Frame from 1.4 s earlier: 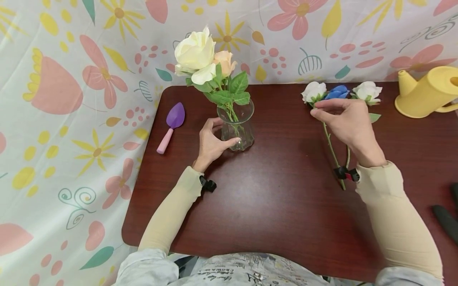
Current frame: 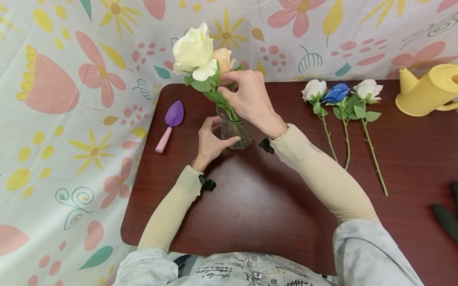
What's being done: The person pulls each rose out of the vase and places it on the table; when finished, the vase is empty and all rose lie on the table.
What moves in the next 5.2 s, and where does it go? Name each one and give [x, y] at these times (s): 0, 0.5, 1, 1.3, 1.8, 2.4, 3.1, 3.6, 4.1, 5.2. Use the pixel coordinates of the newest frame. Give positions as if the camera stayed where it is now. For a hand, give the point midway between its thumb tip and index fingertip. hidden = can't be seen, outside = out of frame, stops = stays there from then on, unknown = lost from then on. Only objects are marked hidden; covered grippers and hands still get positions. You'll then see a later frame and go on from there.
long-stemmed pale yellow rose: [210, 80] [210, 80] [214, 80] [219, 77] [234, 70] [253, 61] [274, 55] [289, 49] [304, 41] [363, 39]
right hand: [227, 85] [225, 85] [229, 82] [232, 79] [243, 69] [259, 63] [281, 54] [296, 48] [313, 40] [386, 27]

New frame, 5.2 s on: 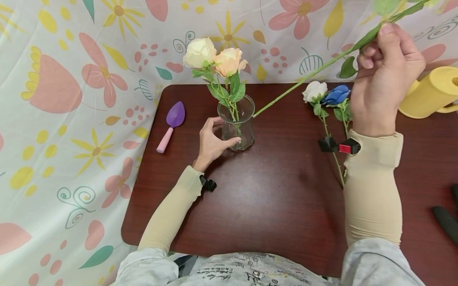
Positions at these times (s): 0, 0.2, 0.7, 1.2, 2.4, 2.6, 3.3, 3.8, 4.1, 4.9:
long-stemmed pale yellow rose: [365, 41] [372, 43] [366, 54] [340, 77] [311, 110] [311, 115] [309, 125] [308, 129] [306, 131] [293, 103]
right hand: [388, 29] [392, 34] [375, 51] [351, 68] [316, 100] [314, 104] [312, 112] [312, 116] [312, 116] [310, 101]

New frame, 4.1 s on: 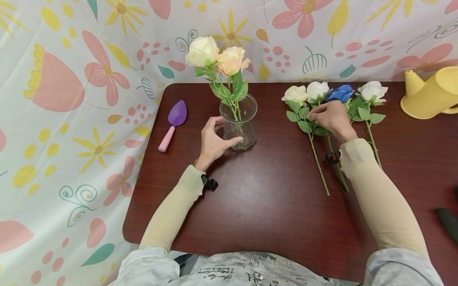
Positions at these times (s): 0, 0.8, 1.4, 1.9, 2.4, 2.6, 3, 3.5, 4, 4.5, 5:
long-stemmed pale yellow rose: [309, 131] [297, 103] stops
right hand: [315, 116] [314, 100] [284, 92] [261, 85] [246, 84] [243, 86] [240, 88] [235, 88] [235, 90] [240, 85] [245, 81]

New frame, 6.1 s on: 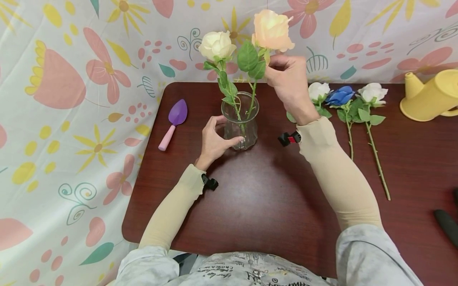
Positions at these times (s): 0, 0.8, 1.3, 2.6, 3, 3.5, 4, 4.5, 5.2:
peach rose: [259, 71] [280, 58] [299, 52] [340, 52] [334, 67] [315, 87] [299, 106] [290, 119] [287, 123]
right hand: [264, 66] [290, 45] [310, 38] [357, 33] [346, 52] [324, 75] [311, 96] [299, 107] [295, 114]

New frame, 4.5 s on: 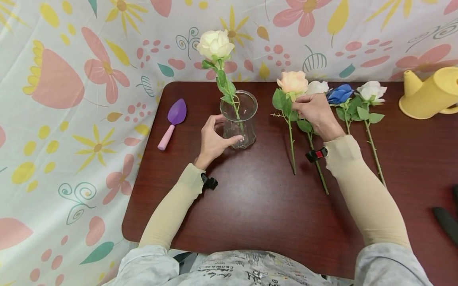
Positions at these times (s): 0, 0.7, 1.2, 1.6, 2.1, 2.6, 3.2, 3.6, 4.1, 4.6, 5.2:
peach rose: [289, 118] [286, 122] [286, 124] [286, 126] stops
right hand: [298, 106] [294, 112] [293, 114] [292, 114] [292, 116] [291, 116] [290, 113] [285, 105] [271, 95] [250, 92] [237, 87]

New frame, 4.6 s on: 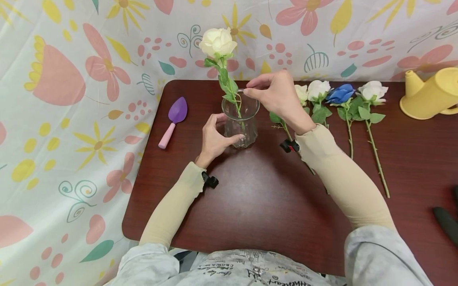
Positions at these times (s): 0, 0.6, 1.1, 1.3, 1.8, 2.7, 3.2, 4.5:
full cream-white rose: [227, 79] [227, 79] [227, 80] [227, 80] [229, 78] [243, 76] [253, 73] [274, 67]
right hand: [253, 90] [239, 85] [237, 84] [237, 84] [239, 83] [252, 79] [259, 75] [283, 65]

